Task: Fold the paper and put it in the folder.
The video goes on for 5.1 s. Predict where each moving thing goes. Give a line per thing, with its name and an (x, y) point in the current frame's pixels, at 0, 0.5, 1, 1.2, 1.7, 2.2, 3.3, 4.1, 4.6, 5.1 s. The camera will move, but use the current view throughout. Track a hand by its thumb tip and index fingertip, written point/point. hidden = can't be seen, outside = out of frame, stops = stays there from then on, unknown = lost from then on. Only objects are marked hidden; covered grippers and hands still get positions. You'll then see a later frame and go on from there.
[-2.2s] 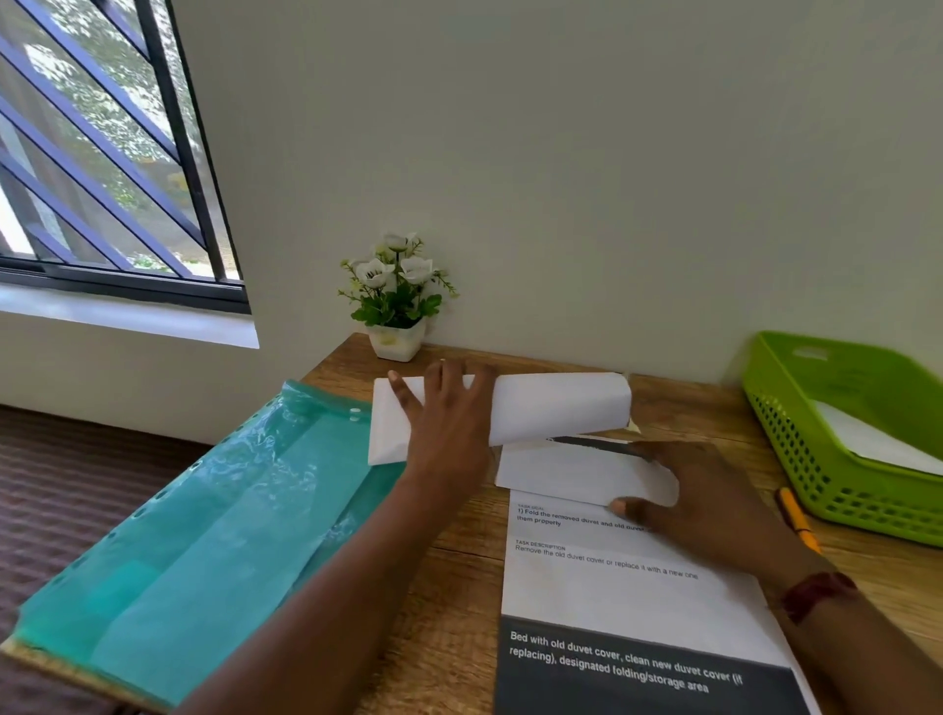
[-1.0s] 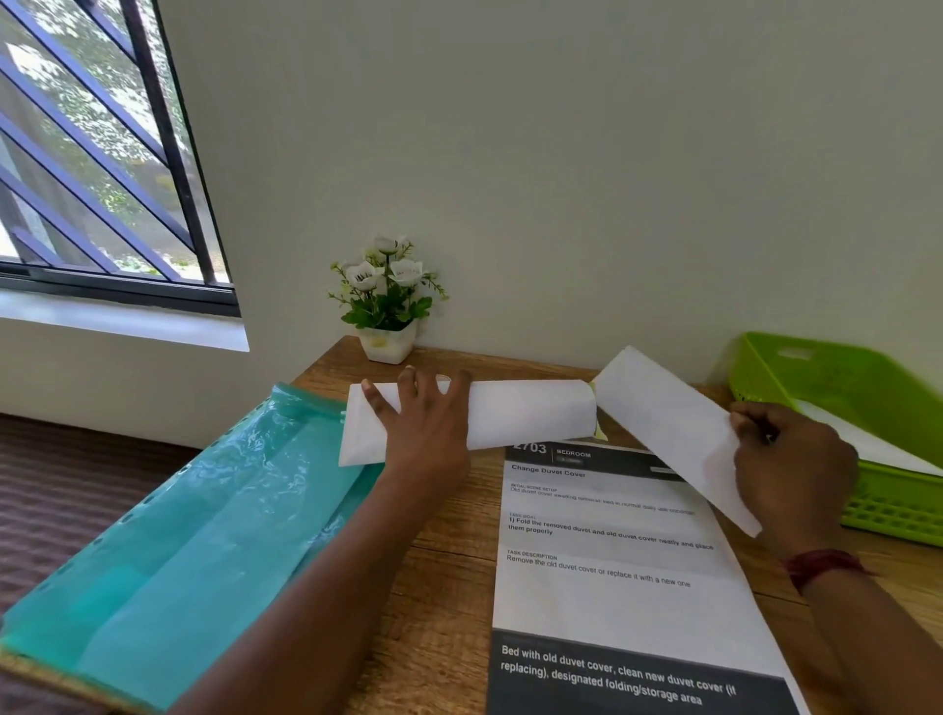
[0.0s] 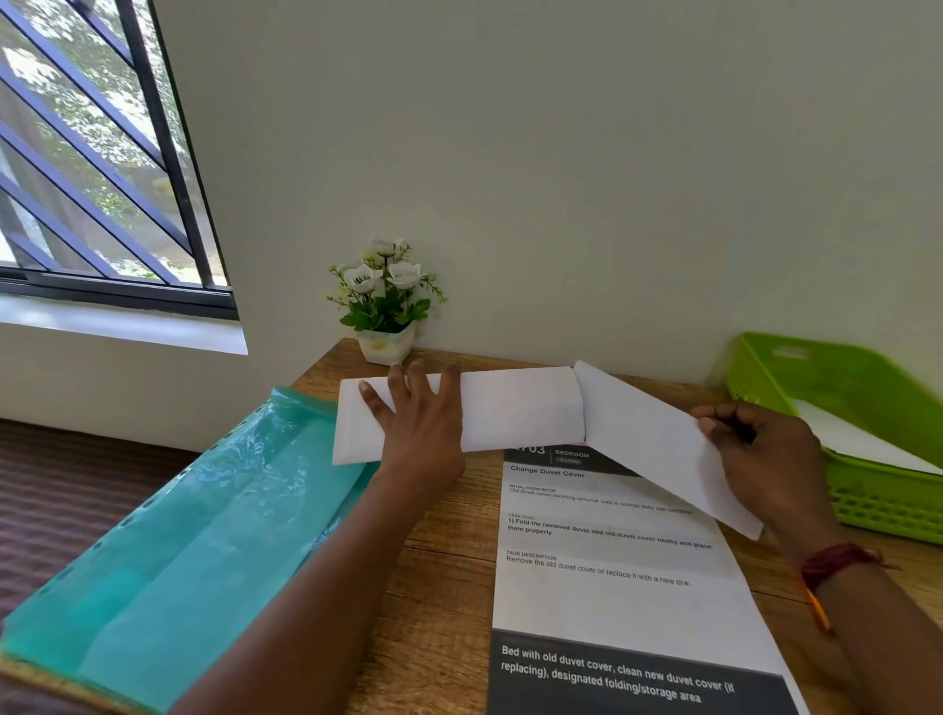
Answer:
white envelope: (464, 411) (465, 418) (471, 432) (476, 436) (513, 447) (513, 434) (525, 435) (586, 456) (561, 529) (555, 562)
folded white paper: (663, 447) (669, 453) (661, 477) (652, 480) (651, 497) (656, 436) hidden hidden hidden hidden
left hand: (445, 444)/(449, 358) (445, 447)/(453, 362) (453, 452)/(471, 375) (464, 459)/(485, 373) (511, 481)/(522, 391) (520, 469)/(516, 382) (543, 474)/(531, 381) (543, 444)/(531, 406) (573, 476)/(566, 436) (580, 467)/(562, 416)
right hand: (705, 420)/(692, 414) (704, 424)/(689, 420) (681, 441)/(668, 437) (669, 445)/(657, 443) (639, 437)/(637, 424) (661, 421)/(682, 414) (624, 424)/(611, 430) (676, 416)/(723, 379) (647, 430)/(656, 406) (614, 446)/(613, 425)

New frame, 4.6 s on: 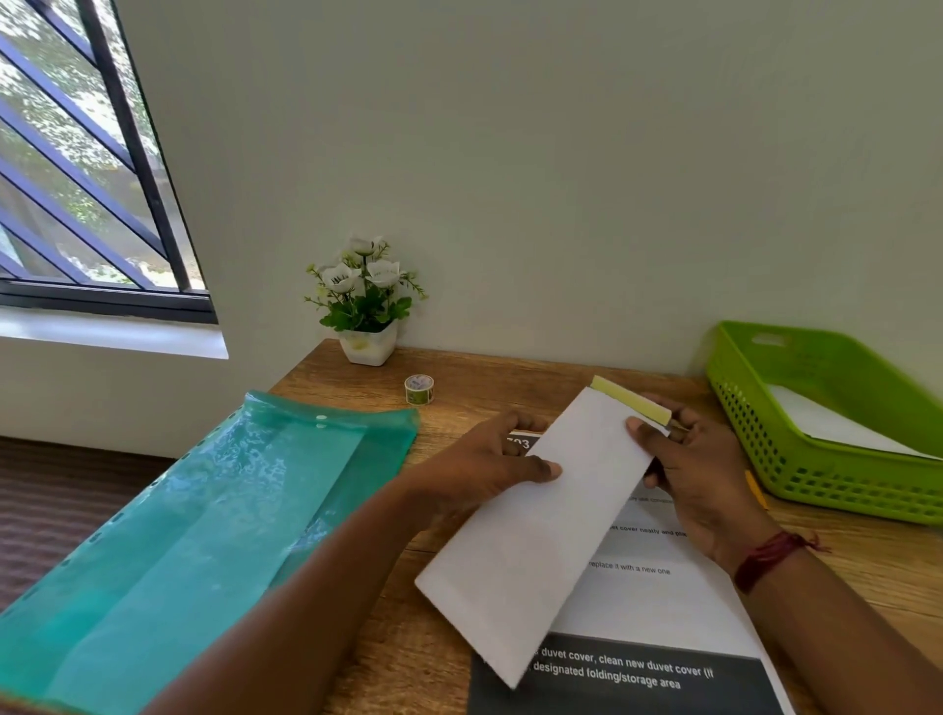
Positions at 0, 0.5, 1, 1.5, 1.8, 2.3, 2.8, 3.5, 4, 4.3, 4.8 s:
white envelope: (545, 523) (539, 556) (546, 562) (570, 577) (582, 579) (566, 563) (553, 502) (571, 405) (551, 441) (548, 447) (546, 471)
left hand: (554, 470)/(548, 429) (562, 460)/(544, 410) (556, 453)/(551, 414) (573, 456)/(578, 460) (579, 450)/(585, 465) (548, 431)/(544, 445) (468, 383)/(461, 395) (470, 390)/(465, 385) (456, 423)/(463, 414) (455, 436)/(468, 409) (509, 514)/(482, 453)
right hand: (628, 421)/(637, 397) (595, 439)/(594, 417) (594, 427)/(582, 428) (583, 447)/(581, 420) (571, 445)/(573, 422) (603, 437)/(597, 426) (582, 517)/(556, 499) (648, 412)/(664, 410) (629, 464)/(634, 455) (609, 475)/(603, 435) (598, 508)/(595, 439)

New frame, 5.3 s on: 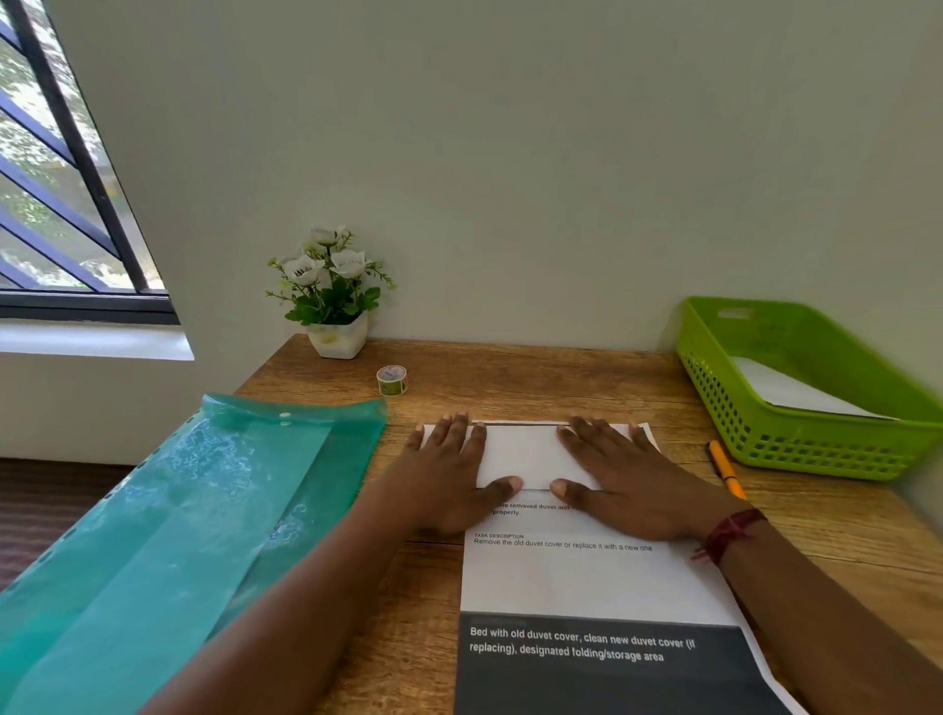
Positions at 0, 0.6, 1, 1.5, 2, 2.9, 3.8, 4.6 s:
left hand: (515, 479)/(481, 416) (532, 479)/(516, 424) (538, 482)/(530, 428) (522, 473)/(479, 417) (499, 460)/(462, 418) (476, 434)/(450, 418) (450, 402)/(442, 396) (449, 400)/(433, 394)
right hand: (559, 484)/(559, 423) (535, 486)/(537, 427) (532, 484)/(533, 429) (560, 465)/(580, 420) (561, 473)/(579, 421) (552, 472)/(574, 419) (553, 465)/(572, 415) (563, 456)/(575, 408)

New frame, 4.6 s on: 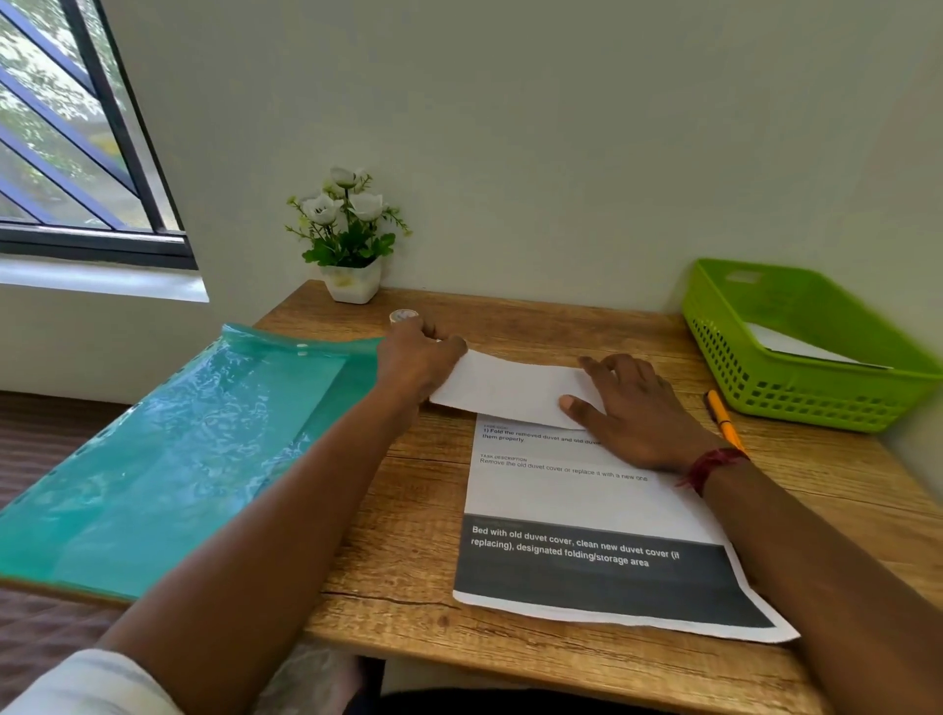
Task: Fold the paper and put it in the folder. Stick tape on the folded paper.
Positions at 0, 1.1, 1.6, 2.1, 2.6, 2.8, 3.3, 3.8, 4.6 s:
small patterned tape roll: (404, 318) (424, 321) (547, 346) (552, 343) stops
left hand: (461, 337)/(446, 332) (432, 325)/(420, 328) (554, 358)/(555, 363) (559, 354)/(562, 361) (562, 370)/(561, 361) (561, 367)/(560, 360) (559, 369)/(557, 364) (559, 364)/(555, 363) (556, 349)/(546, 368)
right hand: (568, 393)/(582, 353) (600, 346)/(597, 343) (574, 354)/(576, 326) (559, 363)/(566, 326) (559, 360)/(558, 332) (561, 358)/(561, 333) (560, 354)/(565, 340) (563, 354)/(567, 336) (571, 343)/(573, 337)

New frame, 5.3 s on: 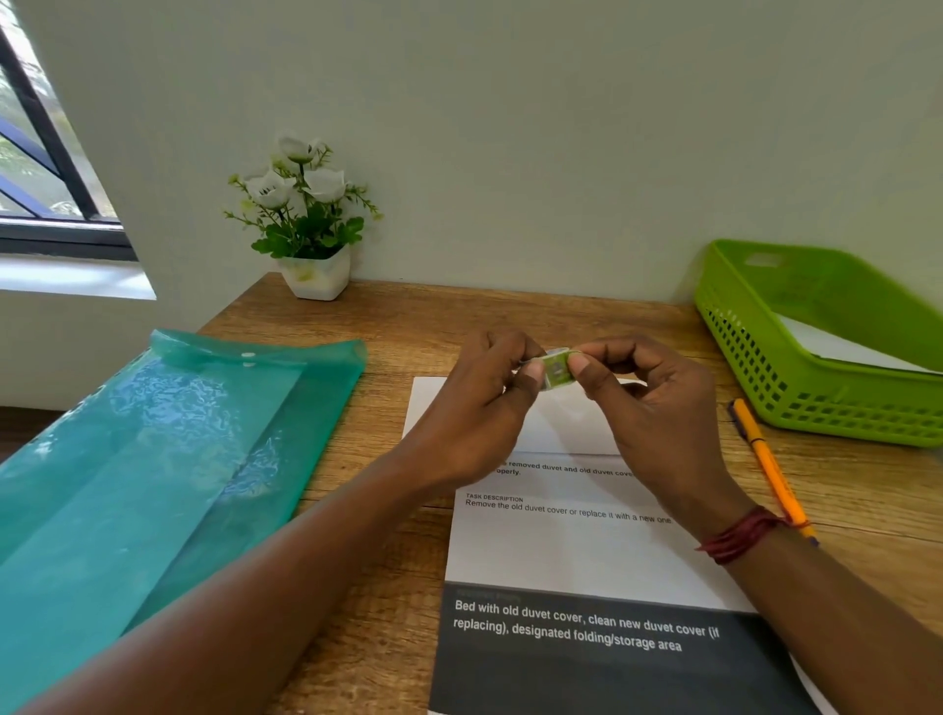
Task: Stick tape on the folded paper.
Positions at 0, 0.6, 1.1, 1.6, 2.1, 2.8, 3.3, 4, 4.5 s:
small patterned tape roll: (551, 369) (554, 366) (562, 363) (545, 369) (541, 369) (541, 369) (538, 367) (533, 363) (495, 330)
green piece of tape: hidden hidden hidden hidden hidden hidden hidden (564, 361) (597, 340)
left hand: (538, 361)/(545, 378) (545, 359)/(546, 366) (547, 353)/(545, 364) (535, 348)/(545, 372) (534, 349)/(546, 374) (531, 342)/(540, 370) (529, 340)/(535, 368) (526, 337)/(534, 367) (487, 317)/(497, 330)
right hand: (574, 356)/(576, 349) (571, 356)/(574, 348) (572, 356)/(577, 347) (564, 362)/(573, 351) (569, 365)/(567, 346) (571, 361)/(573, 335) (571, 360)/(569, 341) (577, 353)/(577, 338) (602, 342)/(604, 319)

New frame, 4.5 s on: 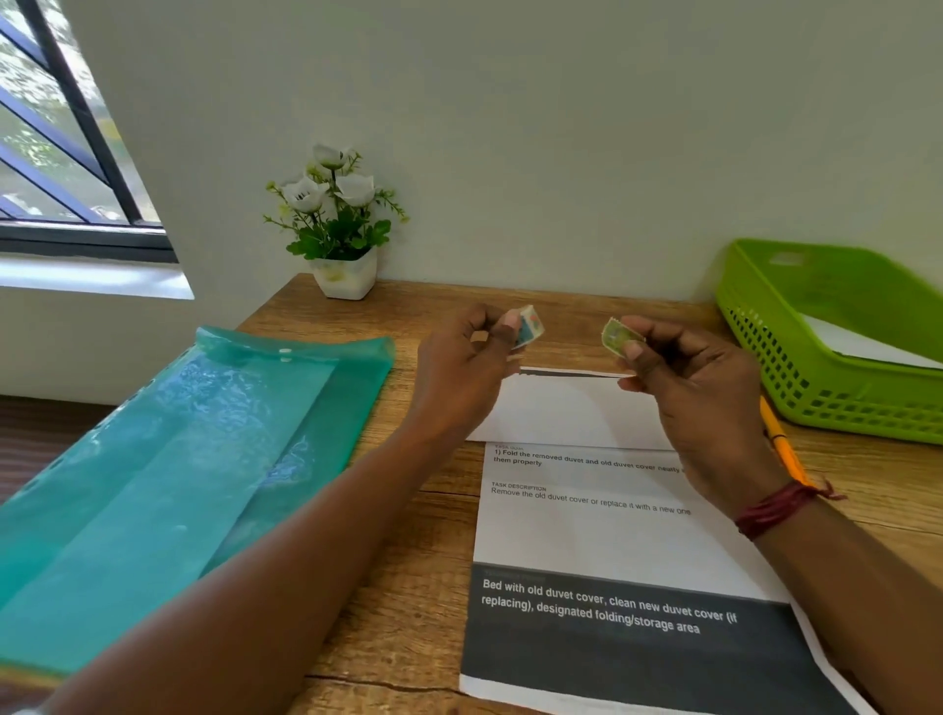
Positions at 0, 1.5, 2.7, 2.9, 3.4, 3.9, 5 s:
small patterned tape roll: (523, 327) (417, 321) stops
green piece of tape: (620, 338) (661, 325) (678, 408) (672, 418) (648, 393) (639, 394) (636, 399)
left hand: (513, 315)/(522, 328) (414, 310)/(414, 298) (686, 412)/(669, 394) (678, 393)/(671, 396) (641, 363)/(634, 379) (628, 360)/(626, 378) (623, 369)/(616, 391)
right hand: (625, 340)/(627, 317) (674, 325)/(680, 310) (683, 389)/(671, 334) (675, 395)/(668, 339) (681, 370)/(685, 357) (642, 409)/(654, 428) (655, 406)/(649, 423)

